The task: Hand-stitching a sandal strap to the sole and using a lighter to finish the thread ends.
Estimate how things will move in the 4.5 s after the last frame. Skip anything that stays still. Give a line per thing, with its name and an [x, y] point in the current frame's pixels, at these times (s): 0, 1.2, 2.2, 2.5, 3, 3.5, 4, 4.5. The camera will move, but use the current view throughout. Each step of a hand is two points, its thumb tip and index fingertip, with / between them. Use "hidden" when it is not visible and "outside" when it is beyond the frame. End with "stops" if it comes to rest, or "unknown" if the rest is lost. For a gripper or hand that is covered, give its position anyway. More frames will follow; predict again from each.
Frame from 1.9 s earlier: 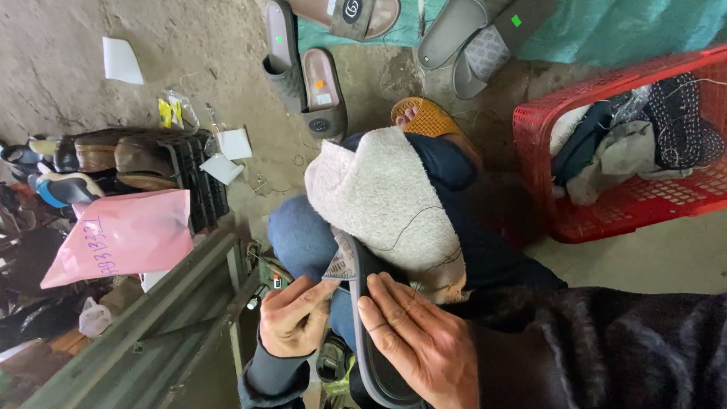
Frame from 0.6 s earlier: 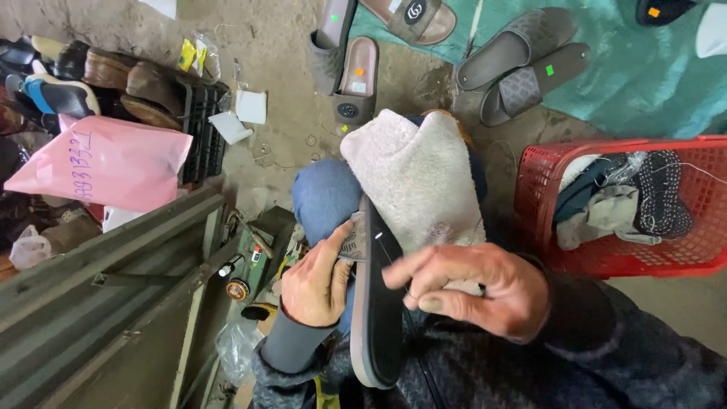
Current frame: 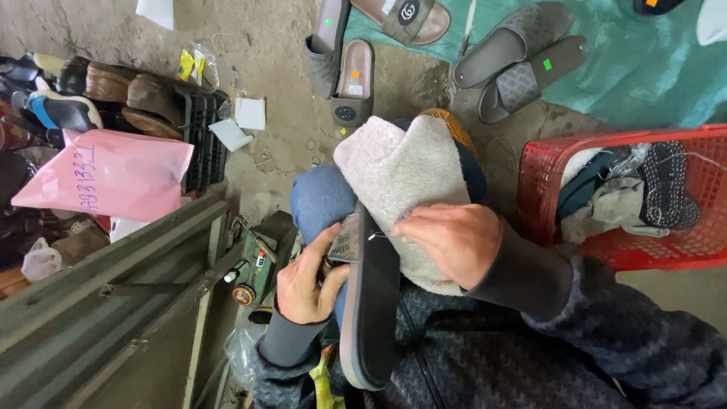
gray-brown slide sandal with patterned strap: [367, 293] [317, 330] [351, 311] [378, 290] [382, 288] [387, 284] [393, 281] [400, 278]
stitching awl: [327, 262] [306, 314] [335, 290] [350, 294] [367, 285] [377, 278] [382, 267] [358, 321]
left hand: [348, 269]/[335, 229] [323, 300]/[317, 315] [342, 280]/[344, 280] [356, 282]/[352, 308] [364, 269]/[365, 296] [378, 265]/[365, 269] [366, 243]/[369, 260] [359, 329]/[370, 321]
right hand: [404, 234]/[391, 231] outside/[396, 386] [398, 349]/[382, 240] [429, 337]/[411, 233] [424, 335]/[444, 293] [437, 328]/[451, 289] [444, 327]/[447, 283] [458, 327]/[450, 272]

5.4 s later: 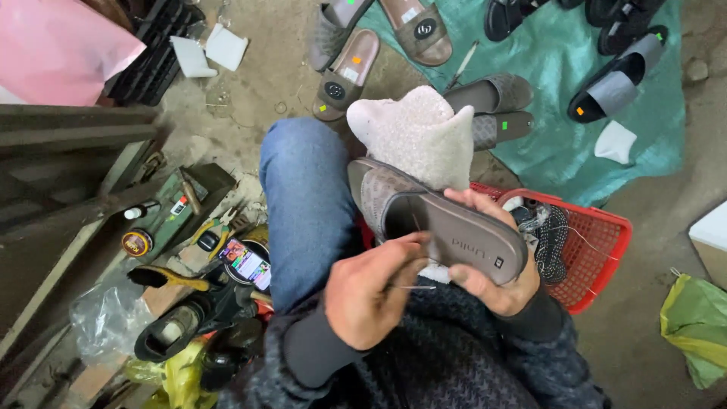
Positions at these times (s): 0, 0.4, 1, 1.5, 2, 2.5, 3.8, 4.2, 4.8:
gray-brown slide sandal with patterned strap: [435, 222] [450, 207] [458, 203] [469, 198] [459, 205] [474, 200] [386, 230] [379, 232] [361, 234]
stitching awl: [402, 287] [392, 267] [380, 244] [384, 241] [387, 226] [355, 207] [331, 207] [323, 209] [222, 252]
thin dark thread: hidden hidden hidden hidden [479, 182] [479, 182] hidden [380, 200] [378, 203]
left hand: [418, 265]/[422, 255] [329, 248]/[337, 225] [381, 264]/[404, 214] [385, 265]/[408, 212] [375, 243]/[397, 205] [347, 210]/[372, 200] [326, 216]/[343, 162] [329, 214]/[336, 174] [256, 257]/[217, 234]
right hand: [458, 281]/[477, 197] [491, 234]/[488, 190] [479, 246]/[488, 196] [489, 241]/[497, 194] [467, 253]/[464, 217] [448, 237]/[440, 204] [425, 238]/[414, 239] [387, 216]/[377, 190] [402, 203]/[395, 198]

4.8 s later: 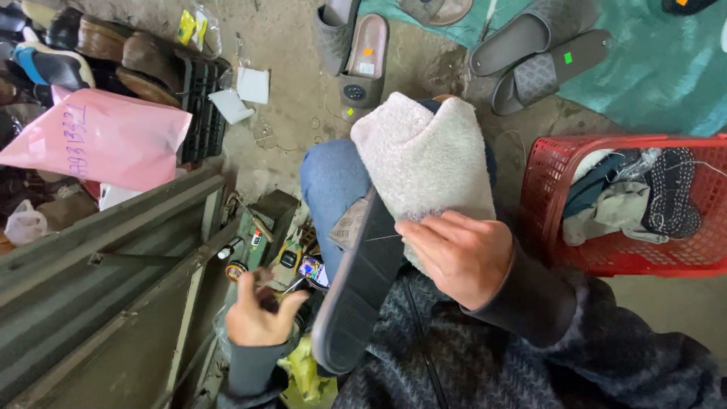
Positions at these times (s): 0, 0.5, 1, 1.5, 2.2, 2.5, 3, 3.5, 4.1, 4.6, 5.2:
gray-brown slide sandal with patterned strap: [357, 278] [357, 278] [349, 295] [364, 286] [366, 288] [370, 284] [385, 274] [378, 275] [381, 266] [383, 268] [370, 277]
stitching awl: [276, 295] [308, 296] [305, 290] [333, 280] [326, 278] [327, 313] [356, 279] [350, 281] [343, 285] [356, 276] [352, 305]
thin dark thread: [385, 237] [398, 268] [378, 295] [404, 273] [346, 267] [361, 276] [368, 256] [362, 254] [364, 251] [369, 244] [434, 227]
left hand: [303, 296]/[271, 278] [325, 287]/[317, 279] [319, 277]/[325, 268] [332, 273]/[336, 279] [345, 263]/[331, 234] [354, 307]/[359, 314] [361, 272]/[352, 260] [359, 267]/[352, 263] [352, 269]/[351, 266] [358, 261]/[354, 263] [375, 308]/[380, 312]
right hand: [411, 231]/[401, 228] [427, 283]/[419, 298] [360, 398]/[361, 281] [390, 383]/[390, 263] [402, 382]/[396, 259] [407, 383]/[402, 255] [415, 378]/[418, 257] [424, 361]/[416, 246] [446, 335]/[433, 232] [447, 340]/[434, 234] [473, 225]/[481, 239]

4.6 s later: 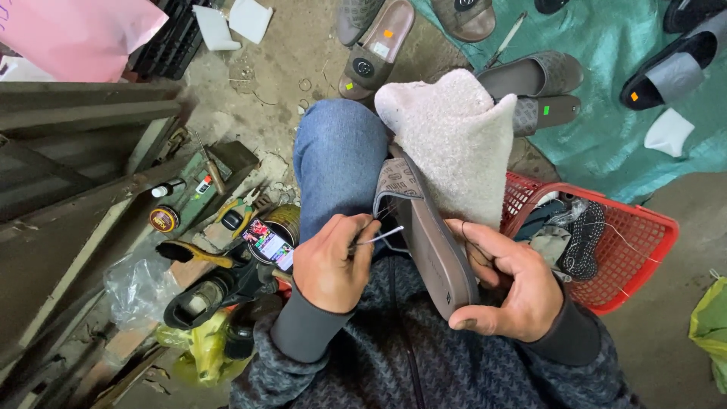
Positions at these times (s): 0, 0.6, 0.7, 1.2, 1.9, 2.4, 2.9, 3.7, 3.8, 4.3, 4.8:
gray-brown slide sandal with patterned strap: [428, 233] [425, 236] [425, 236] [425, 236] [450, 228] [455, 230] [471, 231] [466, 224] [467, 225] [481, 224] [487, 229]
stitching awl: [366, 242] [373, 267] [364, 268] [357, 273] [392, 274] [407, 266] [381, 268] [426, 238] [427, 239] [426, 241] [399, 220]
thin dark thread: [386, 212] [455, 213] [468, 202] [459, 199] [426, 224] [434, 226] [439, 224] [447, 220] stops
left hand: [372, 226]/[366, 228] [401, 273]/[400, 280] [391, 276]/[399, 279] [385, 279]/[398, 271] [425, 275]/[430, 270] [438, 269]/[444, 264] [416, 261]/[419, 254] [412, 275]/[440, 234] [408, 276]/[442, 234] [421, 269]/[442, 224] [379, 236]/[408, 212]
right hand: [461, 318]/[455, 218] [485, 221]/[486, 236] [573, 185]/[564, 184] [510, 198]/[522, 183] [502, 308]/[489, 210] [515, 304]/[491, 265] [508, 264]/[506, 216] [521, 255]/[513, 253] [512, 253]/[527, 277] [524, 256]/[509, 234] [472, 289]/[488, 222]

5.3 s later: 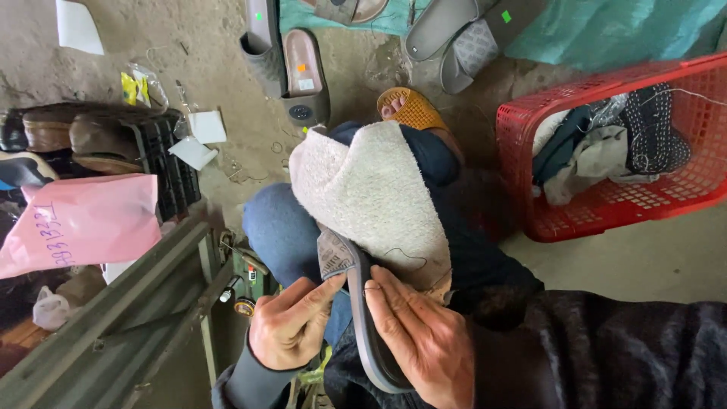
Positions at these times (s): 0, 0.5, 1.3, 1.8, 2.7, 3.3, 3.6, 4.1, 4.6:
gray-brown slide sandal with patterned strap: [359, 304] [336, 325] [327, 347] [330, 329] [327, 327] [314, 333] [320, 336] [360, 301] [352, 308]
stitching awl: [318, 295] [285, 310] [303, 311] [298, 297] [292, 320] [298, 322] [325, 340] [364, 340] [347, 314]
thin dark thread: [403, 254] [353, 270] [419, 219] [353, 261] [379, 306] [321, 286] [333, 284] [352, 281] [348, 273]
left hand: [324, 300]/[339, 275] [309, 309]/[292, 299] [308, 309]/[279, 271] [321, 297]/[285, 257] [310, 316]/[295, 313] [313, 310]/[299, 293] [316, 320]/[309, 305] [354, 327]/[359, 326] [339, 294]/[323, 293]
right hand: [381, 309]/[366, 282] [439, 260]/[425, 254] [361, 287]/[344, 277] [363, 268]/[345, 270] [394, 330]/[382, 337] outside/[325, 302] [353, 406]/[330, 299] [402, 379]/[383, 260] [403, 367]/[443, 318]

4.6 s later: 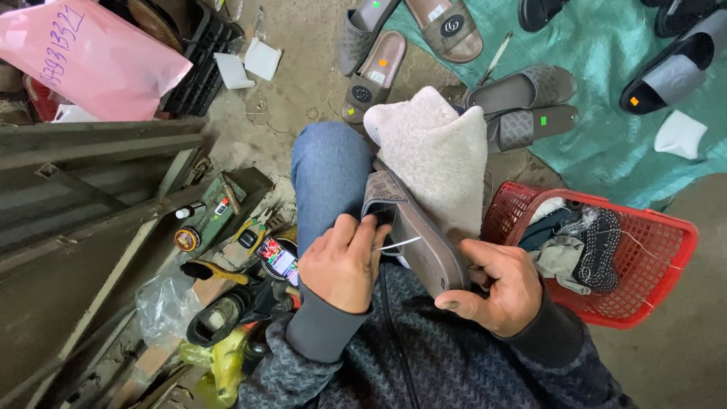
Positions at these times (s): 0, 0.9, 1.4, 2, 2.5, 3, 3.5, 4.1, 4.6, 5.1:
gray-brown slide sandal with patterned strap: [415, 233] [422, 230] [422, 230] [433, 224] [448, 229] [450, 227] [442, 232] [456, 228] [443, 227] [438, 221]
stitching awl: [384, 248] [363, 275] [380, 272] [383, 266] [339, 275] [424, 252] [412, 248] [428, 233] [398, 225] [385, 222]
thin dark thread: [386, 222] [449, 203] [411, 226] [411, 224] [437, 218] [467, 212] [498, 205] stops
left hand: [388, 226]/[371, 221] [394, 269]/[402, 260] [408, 269]/[415, 257] [407, 258]/[409, 256] [378, 255]/[383, 251] [407, 285]/[419, 244] [403, 275]/[429, 238] [408, 270]/[428, 234] [367, 238]/[398, 218] [373, 232]/[407, 211]
right hand: [441, 299]/[474, 281] [557, 181]/[564, 221] [523, 309]/[496, 222] [473, 287]/[486, 266] [498, 253]/[493, 236] [493, 262]/[508, 244] [492, 252]/[508, 272] [493, 263]/[482, 252] [443, 276]/[457, 231] [442, 258]/[449, 225]

